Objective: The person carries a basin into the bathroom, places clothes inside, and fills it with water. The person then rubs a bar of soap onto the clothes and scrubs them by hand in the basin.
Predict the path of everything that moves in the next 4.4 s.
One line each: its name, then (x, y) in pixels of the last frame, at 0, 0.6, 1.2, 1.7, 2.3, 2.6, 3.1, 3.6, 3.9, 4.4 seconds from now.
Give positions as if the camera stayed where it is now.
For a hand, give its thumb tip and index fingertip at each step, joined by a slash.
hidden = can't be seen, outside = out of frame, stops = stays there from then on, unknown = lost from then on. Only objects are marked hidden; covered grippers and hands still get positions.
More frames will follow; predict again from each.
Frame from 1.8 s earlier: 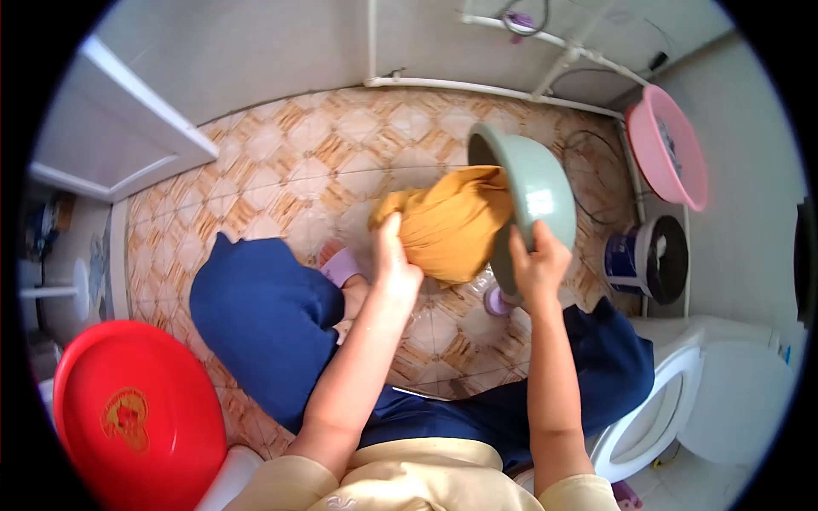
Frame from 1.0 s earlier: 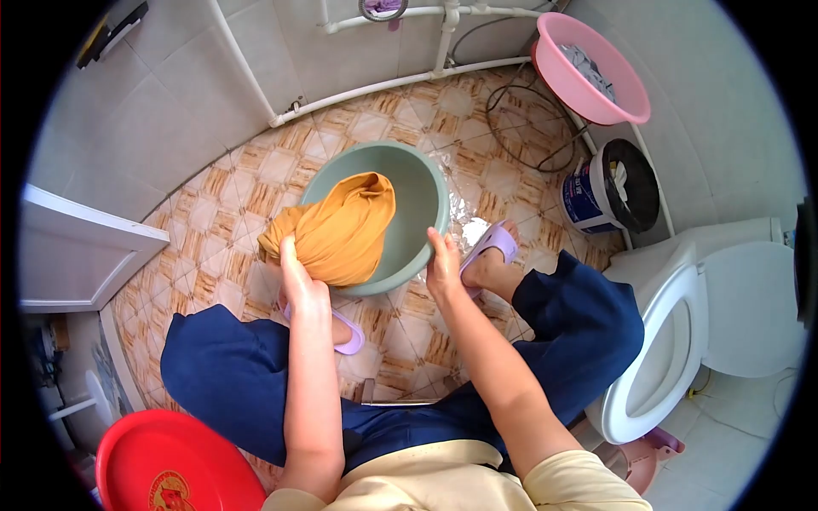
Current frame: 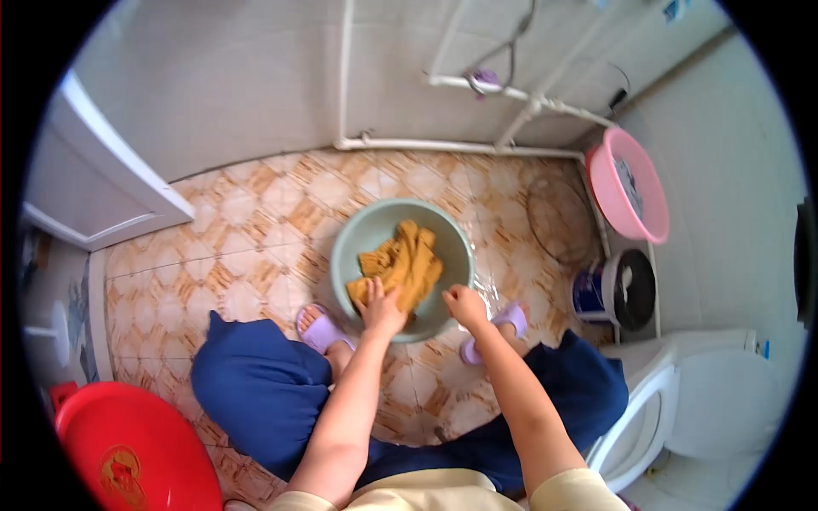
mustard yellow garment: (399, 270) (397, 276) (410, 274) (432, 273) (418, 276) (409, 310) (415, 304) (408, 309) (428, 327) (446, 323)
yellow soap bar: hidden outside outside (372, 145) (449, 315) (449, 317) (396, 337) (461, 315) (434, 303) (389, 343)
left hand: (402, 308)/(396, 282) outside unknown
right hand: (445, 296)/(451, 301) (405, 311)/(409, 312) (413, 310)/(414, 313) (397, 288)/(386, 272) (446, 306)/(444, 303) (435, 317)/(438, 317) (405, 345)/(406, 323) (435, 319)/(458, 306) (404, 317)/(441, 284) (379, 351)/(420, 299)

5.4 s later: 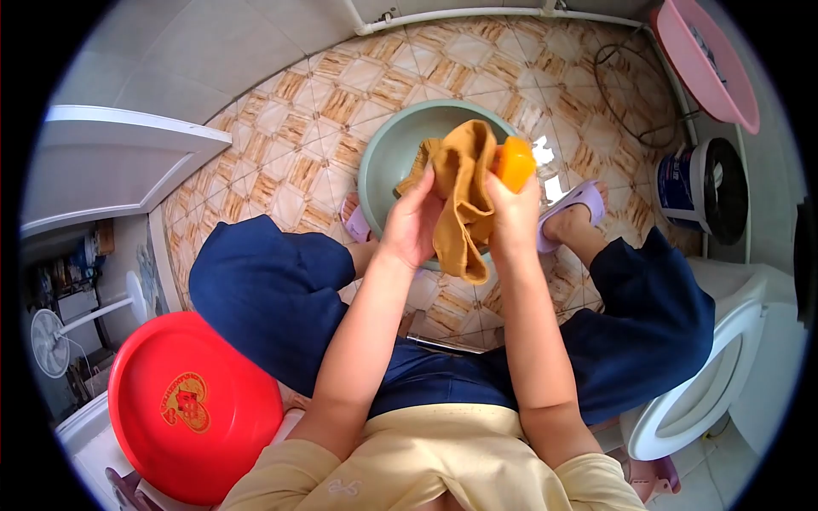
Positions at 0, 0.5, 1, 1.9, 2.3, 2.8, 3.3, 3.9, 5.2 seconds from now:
mustard yellow garment: (458, 194) (441, 216) (420, 215) (413, 200) (448, 186) (460, 195) (450, 183) (450, 200) (459, 183)
yellow soap bar: (515, 165) (430, 161) (476, 111) (452, 174) (466, 185) (522, 188) (389, 223) (427, 161) (380, 203)
left hand: (428, 168)/(460, 158) (416, 177)/(449, 159) (413, 193)/(434, 162) (396, 177)/(422, 156) (419, 156)/(430, 149) (468, 211)/(480, 198) (402, 194)/(429, 164) (403, 182)/(438, 164) (411, 185)/(439, 174)
right hand: (480, 169)/(492, 151) (394, 198)/(437, 150) (438, 127)/(474, 121) (429, 183)/(463, 170) (439, 189)/(434, 176) (492, 184)/(478, 164) (384, 234)/(423, 180) (409, 180)/(443, 147) (381, 226)/(405, 192)

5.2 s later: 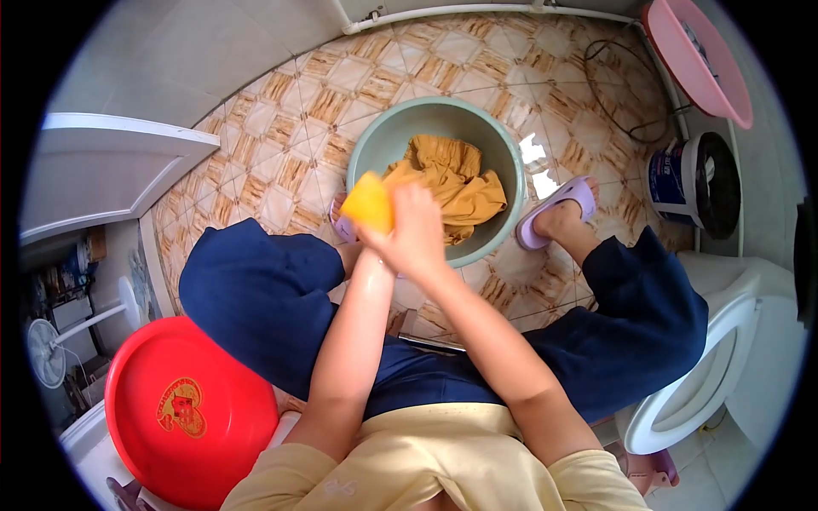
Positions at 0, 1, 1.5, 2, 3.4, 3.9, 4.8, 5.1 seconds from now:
mustard yellow garment: (447, 183) (458, 181) (454, 181) (418, 186) (409, 185) (421, 185) (419, 194) (416, 179)
yellow soap bar: (368, 204) (392, 203) (394, 196) (493, 170) (454, 151) (454, 172) (479, 151) (513, 149)
left hand: (399, 185)/(427, 173) (408, 186)/(428, 180) (393, 185)/(427, 167) (364, 172)/(383, 165) (405, 180)/(425, 169) (413, 190)/(440, 179) (378, 164)/(427, 153) (379, 169)/(395, 155)
right hand: (370, 227)/(393, 193) (393, 215)/(408, 191) (389, 204)/(416, 181) (483, 180)/(503, 180) (421, 165)/(465, 153) (438, 185)/(457, 174) (465, 167)/(452, 153) (474, 161)/(481, 146)

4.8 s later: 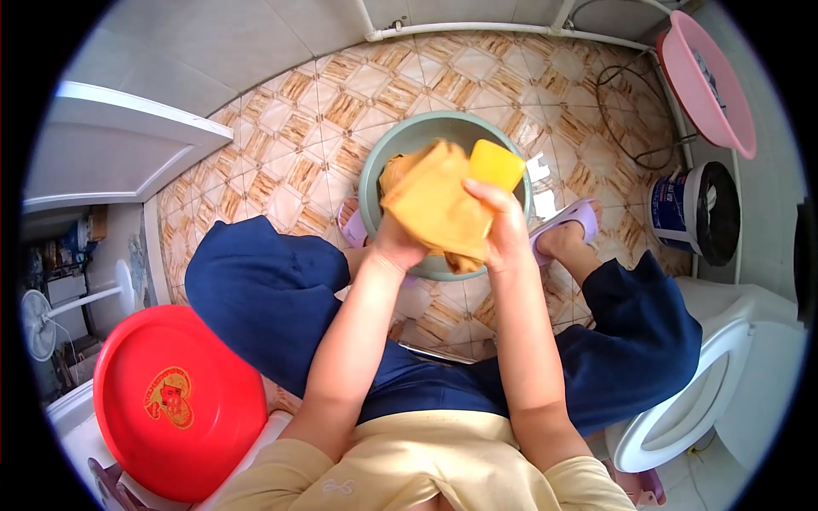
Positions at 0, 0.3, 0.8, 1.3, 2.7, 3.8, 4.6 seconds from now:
mustard yellow garment: (435, 204) (430, 190) (438, 196) (450, 191) (453, 200) (439, 188) (461, 198)
yellow soap bar: (496, 167) (527, 168) (526, 170) (390, 213) (381, 220) (490, 163) (375, 208)
left hand: (397, 172)/(444, 165) (395, 176)/(411, 164) (405, 188)/(431, 170) (405, 201)/(437, 179) (408, 205)/(446, 189) (414, 183)/(443, 170) (391, 192)/(430, 172)
right hand: (482, 182)/(469, 168) (489, 176)/(497, 163) (496, 175)/(513, 162) (381, 227)/(425, 176) (382, 238)/(414, 197) (471, 160)/(478, 166) (364, 221)/(410, 175)

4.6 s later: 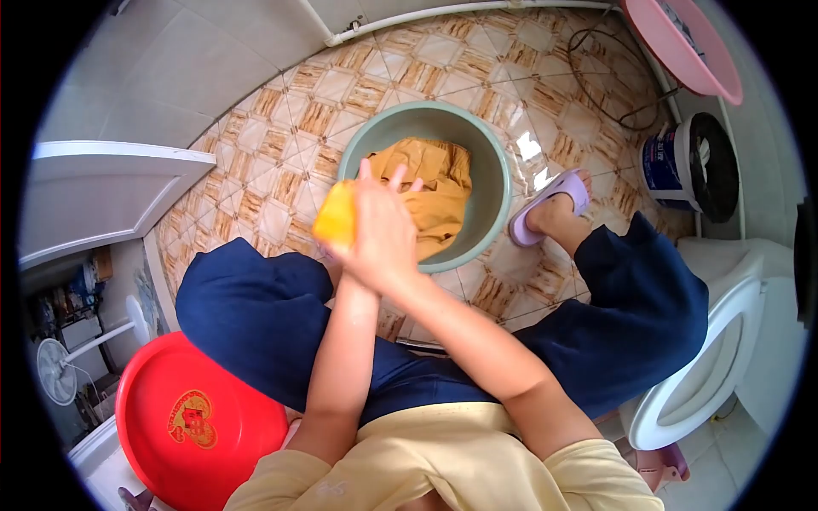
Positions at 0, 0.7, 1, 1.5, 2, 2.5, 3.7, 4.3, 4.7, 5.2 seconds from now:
mustard yellow garment: (426, 189) (411, 208) (414, 187) (393, 181) (387, 192) (423, 180) (368, 208) (416, 198) (413, 199) (423, 190)
yellow soap bar: (337, 213) (480, 148) (383, 185) (450, 165) (409, 172) (355, 209) hidden hidden hidden (417, 170)
left hand: (353, 195)/(392, 168) (391, 187)/(414, 164) (330, 178)/(353, 151) (368, 182)/(417, 189) (374, 198)/(399, 181) (372, 202)/(401, 180) (277, 207)/(317, 164) (351, 164)/(378, 170) (364, 166)/(392, 146) (387, 173)/(410, 152)
right hand: (330, 228)/(366, 175) (447, 155)/(469, 154) (368, 221)/(383, 183) (419, 184)/(436, 155) (389, 198)/(425, 167) (356, 211)/(392, 180) (410, 204)/(408, 200) (407, 225)/(391, 218) (440, 220)/(450, 216) (404, 179)/(426, 147)

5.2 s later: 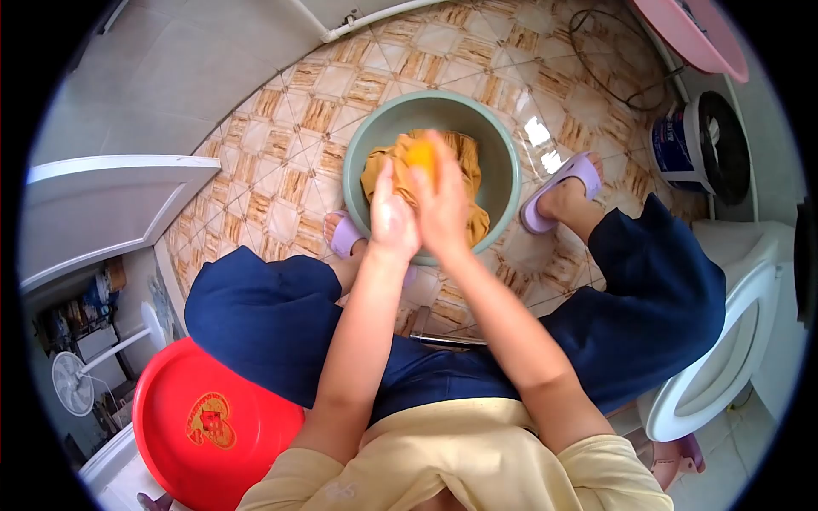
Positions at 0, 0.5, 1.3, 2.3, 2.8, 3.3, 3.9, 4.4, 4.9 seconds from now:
mustard yellow garment: (428, 181) (444, 184) (427, 183) (420, 180) (418, 185) (396, 190) (417, 198) (414, 194) (427, 175)
yellow soap bar: (421, 161) (386, 184) (437, 187) (465, 167) (418, 143) (398, 145) (459, 173) (407, 171) (358, 219)
left hand: (390, 165)/(413, 142) (397, 176)/(427, 153) (373, 166)/(398, 157) (409, 191)/(406, 191) (373, 187)/(392, 185) (395, 182)/(421, 168) (402, 196)/(424, 194) (390, 195)/(410, 182) (373, 195)/(396, 171)
right hand: (407, 171)/(429, 137) (392, 175)/(412, 140) (437, 197)/(444, 177) (462, 185)/(475, 172) (426, 167)/(417, 156) (379, 168)/(411, 148) (438, 186)/(441, 181) (392, 188)/(415, 173) (356, 228)/(377, 185)

